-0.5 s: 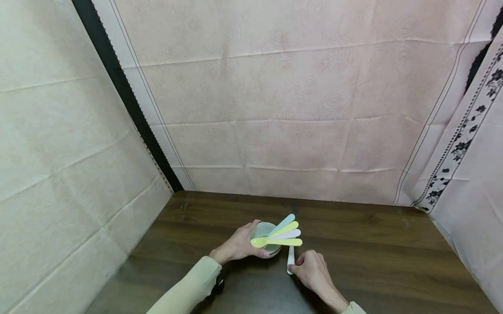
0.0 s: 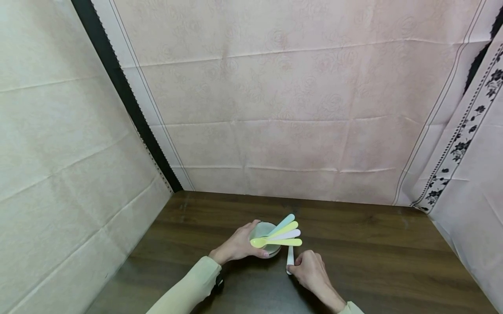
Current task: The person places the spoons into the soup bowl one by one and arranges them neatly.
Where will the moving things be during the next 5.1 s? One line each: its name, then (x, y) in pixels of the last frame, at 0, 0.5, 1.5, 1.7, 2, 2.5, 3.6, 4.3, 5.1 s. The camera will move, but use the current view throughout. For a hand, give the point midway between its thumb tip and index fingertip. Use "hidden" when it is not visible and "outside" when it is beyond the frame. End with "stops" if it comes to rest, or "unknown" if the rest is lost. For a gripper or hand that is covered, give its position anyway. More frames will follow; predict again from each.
white plastic spoon: (291, 253) (289, 252) (293, 250) (295, 249) (300, 243) (307, 236) (310, 228) (303, 229) (288, 234)
right hand: (289, 270) (289, 270) (292, 267) (294, 265) (299, 261) (306, 254) (312, 248) (310, 246) (303, 247)

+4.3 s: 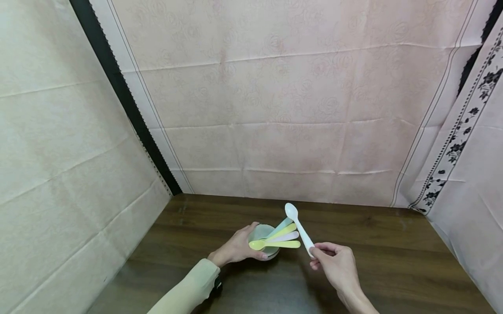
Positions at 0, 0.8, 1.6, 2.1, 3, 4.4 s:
white plastic spoon: (301, 230) (287, 236) (277, 244) (273, 248) stops
right hand: (309, 248) (302, 248) (294, 248) (288, 252) (293, 250) (292, 254)

